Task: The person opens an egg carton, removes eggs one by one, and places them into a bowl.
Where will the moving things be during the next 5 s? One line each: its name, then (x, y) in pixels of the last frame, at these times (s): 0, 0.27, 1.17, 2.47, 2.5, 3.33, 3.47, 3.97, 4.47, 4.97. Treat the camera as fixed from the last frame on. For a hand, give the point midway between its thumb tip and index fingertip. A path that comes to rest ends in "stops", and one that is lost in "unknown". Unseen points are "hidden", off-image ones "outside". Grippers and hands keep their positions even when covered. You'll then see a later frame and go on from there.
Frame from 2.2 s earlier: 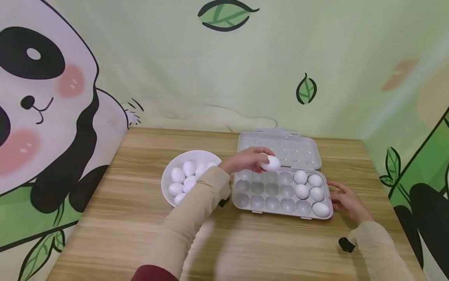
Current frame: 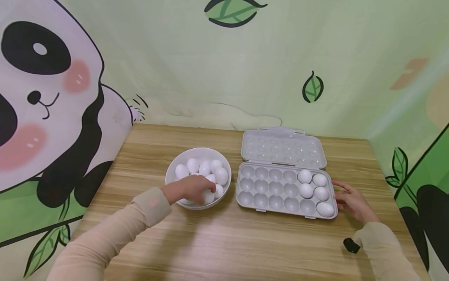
white egg: (306, 190) (306, 190) (306, 190) (306, 190) (306, 190) (306, 190) (307, 190) (307, 190) (305, 186) (285, 165)
left hand: (206, 192) (206, 192) (208, 193) (254, 179) (257, 179) (299, 184) (300, 185) (299, 186) (300, 184) (279, 163)

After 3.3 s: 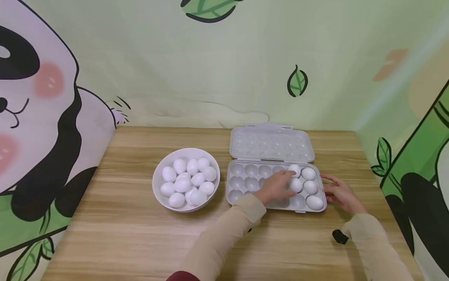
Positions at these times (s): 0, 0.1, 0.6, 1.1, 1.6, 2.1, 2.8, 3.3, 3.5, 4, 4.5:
white egg: (296, 185) (296, 185) (296, 185) (294, 181) (273, 161) (229, 162) (184, 183) (180, 194) (180, 196) (182, 198) (183, 199)
left hand: (288, 180) (289, 180) (289, 182) (289, 179) (267, 160) (225, 161) (184, 180) (180, 190) (180, 192) (181, 194) (182, 195)

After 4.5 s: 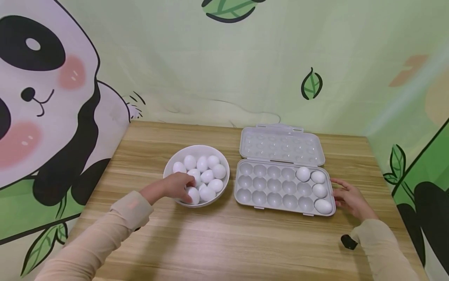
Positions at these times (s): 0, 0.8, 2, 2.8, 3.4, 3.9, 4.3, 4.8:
white egg: (303, 174) (303, 174) (303, 174) (303, 174) (305, 173) (305, 174) (305, 168) (284, 145)
left hand: (192, 191) (195, 192) (253, 171) (294, 167) (297, 171) (296, 171) (298, 166) (280, 143)

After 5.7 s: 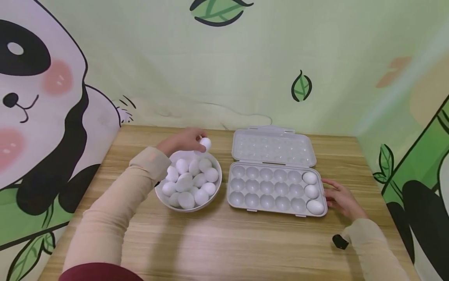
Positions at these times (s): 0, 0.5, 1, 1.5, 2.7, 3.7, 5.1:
white egg: (204, 144) (195, 154) (193, 155) (193, 156) hidden (194, 157) (194, 157)
left hand: (205, 145) (195, 153) (194, 154) (193, 154) (221, 146) (300, 194) (308, 200)

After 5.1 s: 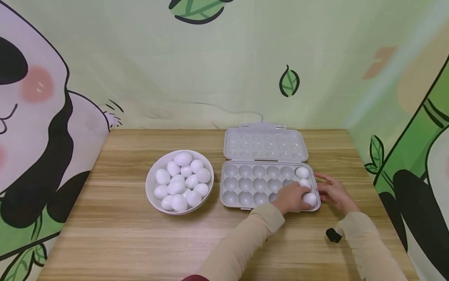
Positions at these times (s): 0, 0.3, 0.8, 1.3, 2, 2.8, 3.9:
white egg: (309, 200) (308, 196) (299, 185) (273, 168) (207, 155) (184, 167) (184, 173)
left hand: (301, 195) (300, 192) (292, 181) (268, 166) (207, 155) (187, 166) (186, 169)

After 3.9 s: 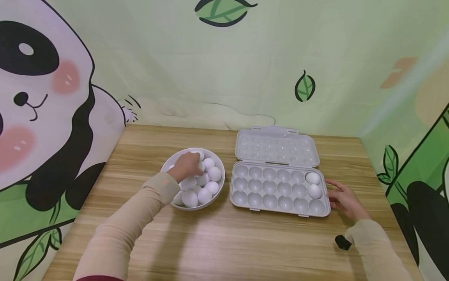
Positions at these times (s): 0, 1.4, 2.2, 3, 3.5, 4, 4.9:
white egg: (314, 191) (314, 191) (314, 191) (315, 191) (315, 190) (306, 173) (255, 136)
left hand: (199, 167) (229, 153) (300, 182) (307, 186) (307, 184) (299, 170) (252, 136)

